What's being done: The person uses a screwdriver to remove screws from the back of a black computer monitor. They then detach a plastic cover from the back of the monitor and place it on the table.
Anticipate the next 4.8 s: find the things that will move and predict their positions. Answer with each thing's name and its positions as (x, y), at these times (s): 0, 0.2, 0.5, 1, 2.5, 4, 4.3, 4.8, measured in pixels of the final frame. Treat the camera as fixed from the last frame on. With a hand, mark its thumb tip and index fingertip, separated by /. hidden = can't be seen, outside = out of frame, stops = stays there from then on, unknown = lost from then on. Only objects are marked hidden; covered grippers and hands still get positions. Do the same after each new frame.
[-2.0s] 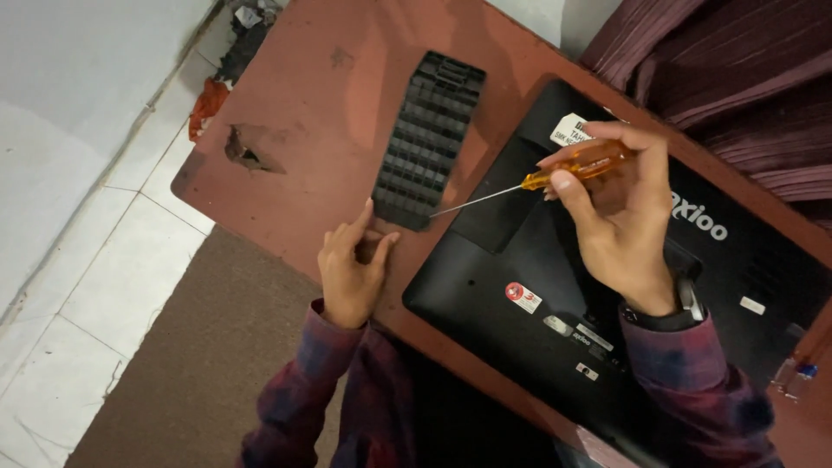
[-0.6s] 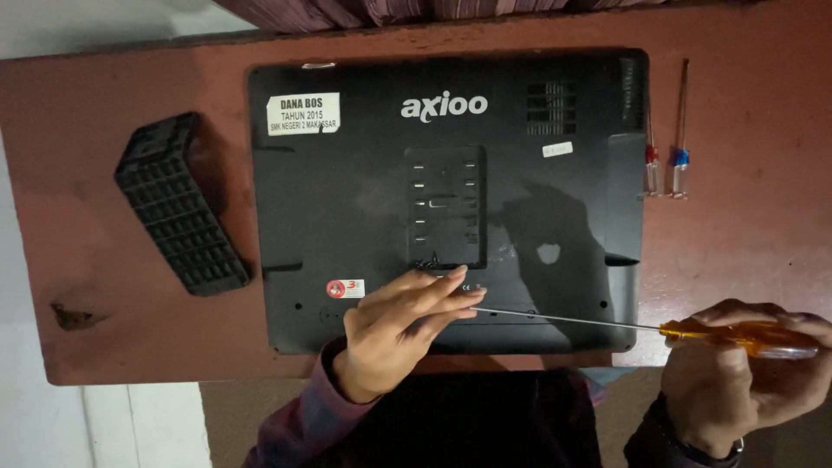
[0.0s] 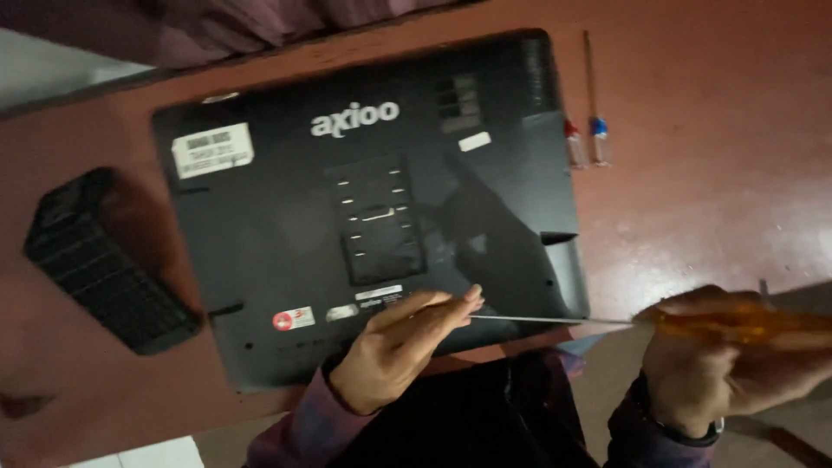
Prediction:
orange-handled screwdriver: (670, 325) (712, 334) (823, 338) (770, 163) (745, 145) (763, 130) (772, 152) (779, 122)
left hand: (467, 329)/(477, 295) (500, 307)/(516, 295) (570, 345)/(562, 289) (563, 201)/(584, 165) (589, 179)/(584, 174) (730, 181)/(763, 91) (756, 203)/outside (756, 181)/(805, 82)
right hand: (745, 345)/(821, 313) (715, 343)/outside outside/(826, 331) (704, 160)/outside (686, 143)/outside (682, 133)/(823, 122) (743, 180)/(770, 146) (684, 135)/(826, 112)

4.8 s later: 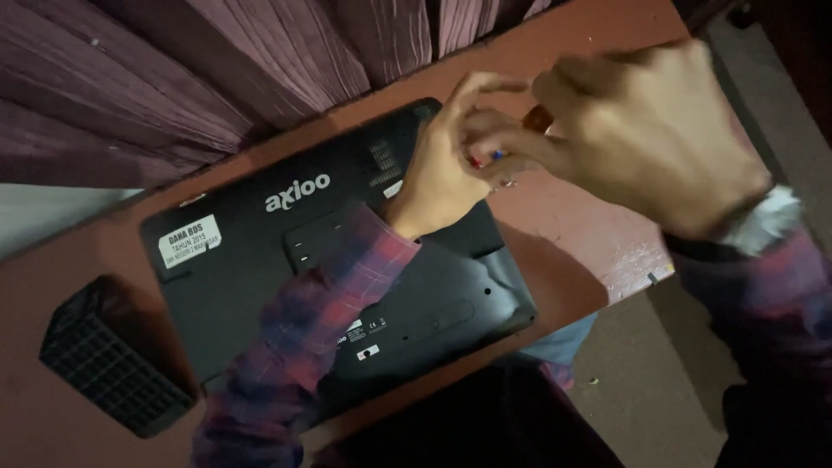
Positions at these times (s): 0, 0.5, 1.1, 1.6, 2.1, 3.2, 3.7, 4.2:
orange-handled screwdriver: (534, 122) (528, 133) (533, 118) (540, 122) (532, 154) (408, 242) (502, 227) (437, 227)
left hand: (540, 162)/(523, 96) (531, 153)/(527, 64) (544, 152)/(534, 80) (539, 159)/(526, 67) (349, 194)/(302, 128) (281, 338)/(255, 311) (249, 370)/(223, 367) (212, 398)/(176, 395)
right hand: (479, 144)/(564, 109) (551, 142)/(511, 107) (500, 134)/(546, 107) (501, 140)/(552, 111) (528, 146)/(530, 144) (408, 235)/(418, 214) (495, 195)/(503, 199) (469, 204)/(442, 188)

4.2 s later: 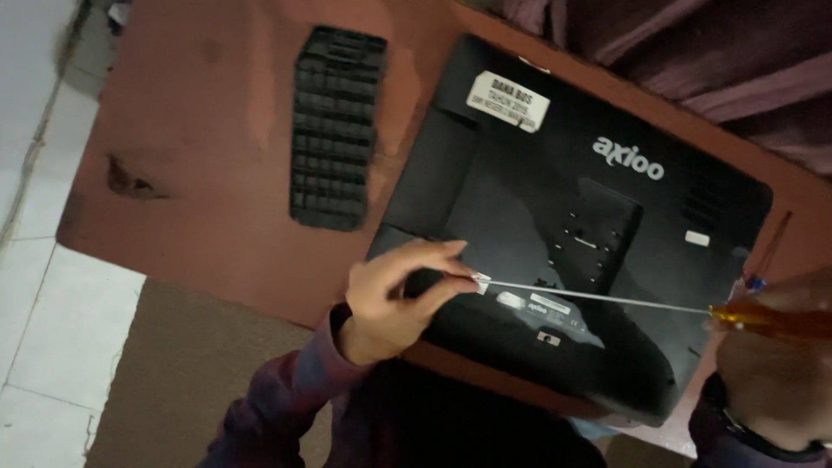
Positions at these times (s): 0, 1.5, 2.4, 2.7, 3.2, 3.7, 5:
orange-handled screwdriver: (728, 315) (491, 128) (392, 78) (459, 57) (406, 120) (436, 96) hidden
left hand: (471, 280)/(464, 253) (409, 183)/(404, 158) (419, 99)/outside (452, 121)/(429, 43) (426, 137)/(427, 28) (447, 155)/(438, 66) (460, 145)/(444, 103)
right hand: (815, 340)/(786, 299) (503, 121)/(541, 82) (417, 93)/(386, 38) (371, 92)/(460, 36) (417, 126)/(397, 82) (391, 134)/(446, 80) (407, 115)/(463, 95)

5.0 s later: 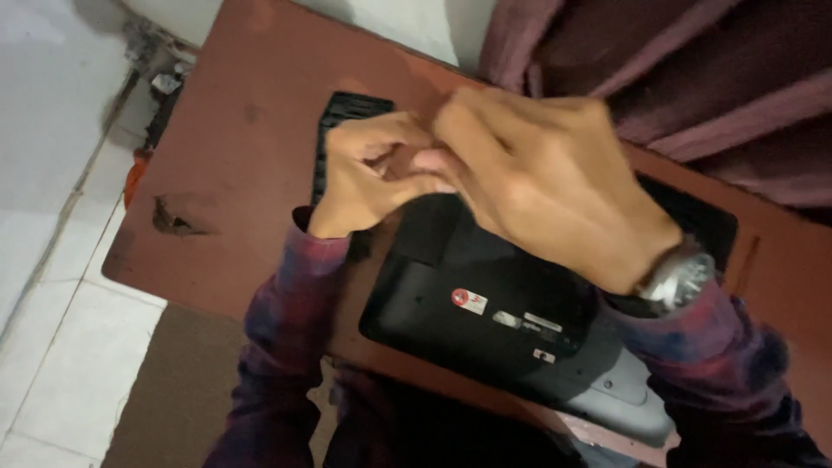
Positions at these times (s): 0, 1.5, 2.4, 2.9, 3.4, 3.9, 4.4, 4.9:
orange-handled screwdriver: hidden (699, 314) (738, 363) (746, 362) (773, 373) outside outside outside
left hand: (458, 185)/(444, 153) (533, 308)/(538, 292) (560, 305)/(567, 306) (564, 307)/(570, 309) (587, 314)/(594, 316) (775, 248)/(775, 240) (733, 227)/(739, 227) (713, 217)/(717, 227)
right hand: (417, 162)/(458, 146) (766, 328)/(779, 314) (828, 383)/(809, 369) outside outside outside outside outside

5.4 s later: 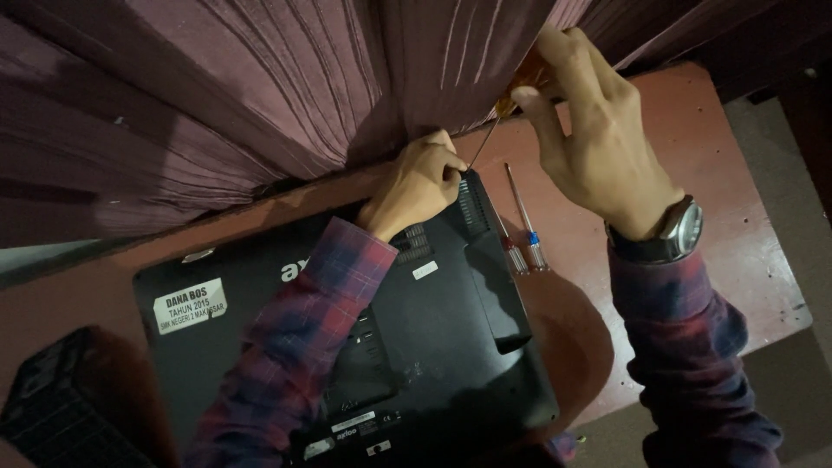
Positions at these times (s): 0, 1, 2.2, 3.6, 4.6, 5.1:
orange-handled screwdriver: (512, 99) (517, 101) (511, 113) (525, 127) (515, 125) (513, 131)
left hand: (453, 173)/(461, 178) (455, 172)/(460, 173) (503, 166)/(497, 115) (526, 165)/(524, 121) (519, 149)/(513, 114) (528, 146)/(518, 105)
right hand: (520, 83)/(528, 39) (529, 95)/(531, 56) (483, 54)/(548, 90) (488, 106)/(565, 126) (469, 100)/(562, 103) (473, 91)/(574, 122)

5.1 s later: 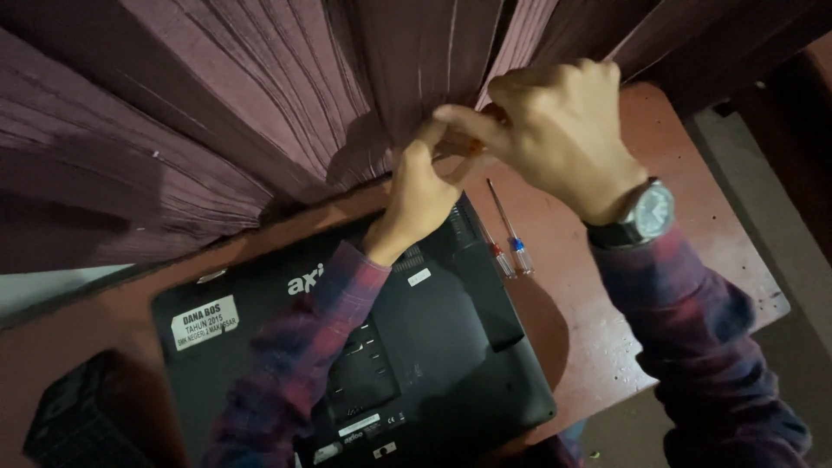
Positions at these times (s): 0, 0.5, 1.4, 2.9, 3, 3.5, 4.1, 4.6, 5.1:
orange-handled screwdriver: (477, 143) (478, 143) (419, 371) (458, 361) (446, 372) (30, 401) outside outside outside
left hand: (494, 156)/(482, 122) (500, 155)/(486, 118) (238, 413)/(236, 406) (313, 416)/(296, 427) (300, 414)/(281, 433) (164, 331)/(173, 337) (175, 309)/(171, 283) stops
right hand: (440, 113)/(527, 132) (453, 116)/(508, 110) (440, 361)/(465, 341) (467, 365)/(482, 337) (457, 376)/(467, 337) (34, 378)/outside outside outside outside

